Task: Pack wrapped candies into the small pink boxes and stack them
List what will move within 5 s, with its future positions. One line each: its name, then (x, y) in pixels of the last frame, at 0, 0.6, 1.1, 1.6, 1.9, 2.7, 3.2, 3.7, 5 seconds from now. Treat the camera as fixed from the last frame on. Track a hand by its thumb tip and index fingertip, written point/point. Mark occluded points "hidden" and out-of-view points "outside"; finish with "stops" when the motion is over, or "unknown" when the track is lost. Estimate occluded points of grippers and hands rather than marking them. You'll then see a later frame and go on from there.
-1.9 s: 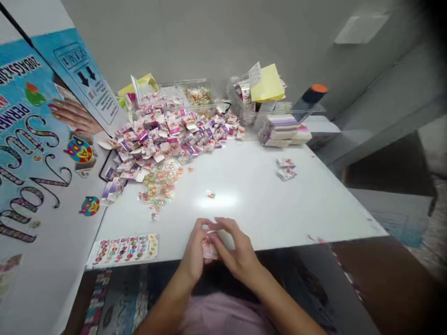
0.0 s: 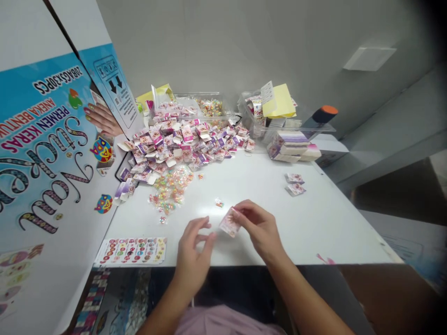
small pink box: (230, 223) (214, 237) (219, 235) (222, 239) (224, 237) (216, 241) (217, 241) (216, 240) (223, 265)
left hand: (214, 234)/(212, 219) (211, 243)/(217, 222) (215, 244)/(224, 224) (217, 242)/(225, 224) (214, 242)/(220, 222) (211, 240)/(212, 225) (212, 240)/(213, 226) (212, 239)/(214, 224) (221, 250)/(224, 256)
right hand: (234, 216)/(234, 212) (221, 238)/(213, 227) (226, 235)/(220, 231) (233, 240)/(224, 230) (260, 245)/(255, 266) (259, 259)/(256, 284) (260, 265)/(256, 287) (255, 269)/(252, 288) (266, 250)/(263, 270)

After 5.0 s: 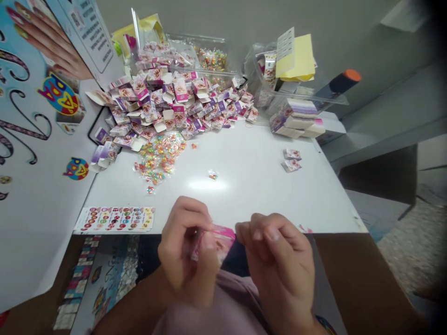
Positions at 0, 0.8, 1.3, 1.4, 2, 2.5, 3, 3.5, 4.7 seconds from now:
left hand: (214, 228)/(218, 234) (243, 260)/(245, 261) (237, 253)/(247, 258) (229, 251)/(243, 254) (221, 240)/(236, 238) (214, 232)/(230, 236) (221, 235)/(235, 236) (227, 235)/(225, 231) (218, 278)/(230, 269)
right hand: (267, 226)/(261, 248) (267, 224)/(268, 250) (283, 233)/(276, 254) (289, 236)/(280, 256) (290, 237)/(297, 241) (311, 246)/(296, 277) (294, 243)/(288, 282) (290, 242)/(282, 281) (305, 223)/(283, 254)

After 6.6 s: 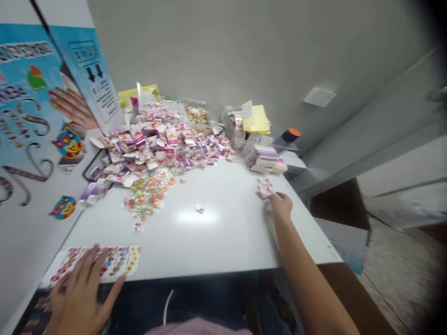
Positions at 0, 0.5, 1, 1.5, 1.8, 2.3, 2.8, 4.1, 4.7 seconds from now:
nail sticker sheet: (98, 263) (102, 265) (110, 273) (110, 257) (106, 235) (137, 240) (214, 257) (209, 202) (218, 262)
nail sticker sheet: hidden hidden hidden hidden hidden (90, 238) (106, 235) stops
left hand: (116, 276)/(110, 247) (123, 275)/(115, 251) (95, 286)/(90, 260) (95, 257)/(76, 251) (116, 255)/(105, 240) (138, 251)/(127, 225) (204, 273)/(204, 257) (191, 178)/(190, 176) (193, 176)/(191, 168)
right hand: (275, 188)/(277, 187) (128, 303)/(129, 262) (150, 269)/(140, 274) (136, 256)/(130, 261) (135, 244)/(124, 236) (183, 251)/(170, 237) (227, 243)/(225, 242) (203, 218)/(202, 203) (225, 272)/(211, 262)

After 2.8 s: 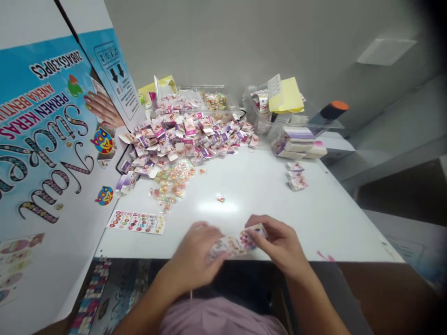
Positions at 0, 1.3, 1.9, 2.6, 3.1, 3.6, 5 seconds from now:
small purple box: hidden hidden (204, 160) (215, 190) (213, 188) (218, 181) (211, 196)
nail sticker sheet: (236, 244) (228, 191) (239, 249) (225, 178) hidden hidden hidden
left hand: (226, 258)/(225, 243) (209, 167)/(208, 165) (211, 165)/(209, 157) (229, 191)/(224, 190) (227, 185)/(223, 184) (219, 177)/(221, 171) (200, 167)/(217, 179)
right hand: (249, 231)/(247, 231) (223, 206)/(222, 192) (248, 259)/(233, 249) (222, 179)/(222, 179) (222, 179)/(215, 183) (226, 173)/(224, 171) (213, 183)/(212, 186)

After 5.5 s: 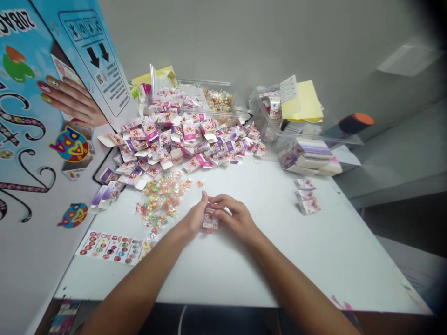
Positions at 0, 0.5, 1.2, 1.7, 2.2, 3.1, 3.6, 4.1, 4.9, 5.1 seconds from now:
small purple box: (211, 218) (221, 223) (302, 220) stops
nail sticker sheet: (115, 248) (115, 248) (115, 248) (115, 248) (115, 256) (141, 284) (162, 279) (163, 258) (245, 268) (251, 278)
stack of nail sticker sheets: hidden hidden hidden hidden hidden (131, 303) (154, 297) (133, 270) (117, 301) (116, 293)
left hand: (206, 189)/(220, 204) (230, 210)/(229, 214) (245, 244)/(238, 254) outside (109, 297)/(101, 283) (119, 304)/(116, 288) (118, 293)/(122, 295) (98, 266)/(103, 260) (156, 293)/(153, 276) (169, 276)/(169, 257)
right hand: (214, 211)/(212, 212) (225, 222)/(227, 221) (327, 229)/(327, 231) (240, 249)/(235, 246) (131, 331)/(126, 279) (189, 303)/(175, 300) (204, 282)/(192, 278) (218, 290)/(206, 286) (284, 279)/(285, 274) (289, 292)/(295, 284)

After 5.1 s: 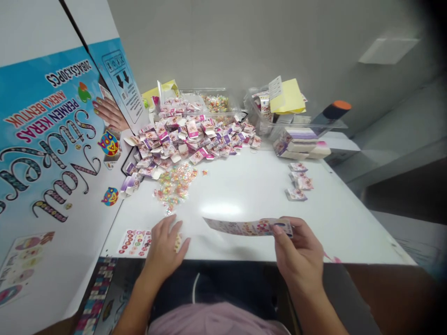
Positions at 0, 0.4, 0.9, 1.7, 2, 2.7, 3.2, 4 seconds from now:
small printed box with open flap: hidden hidden hidden hidden hidden (141, 162) (171, 191) (236, 256)
nail sticker sheet: (247, 227) (241, 231) (229, 248) (211, 225) (208, 169) (220, 206) hidden hidden
stack of nail sticker sheets: (148, 243) (140, 237) stops
left hand: (185, 237)/(184, 223) (187, 235)/(189, 221) (225, 225)/(233, 232) (207, 225)/(206, 225) (157, 196)/(156, 187) (146, 174)/(155, 171) (182, 193)/(165, 188) (255, 277)/(243, 260)
right hand: (272, 226)/(277, 223) (266, 224)/(265, 222) (232, 293)/(225, 259) (220, 235)/(210, 217) (215, 176)/(206, 169) (215, 242)/(214, 209) (254, 261)/(235, 252) (245, 246)/(241, 238)

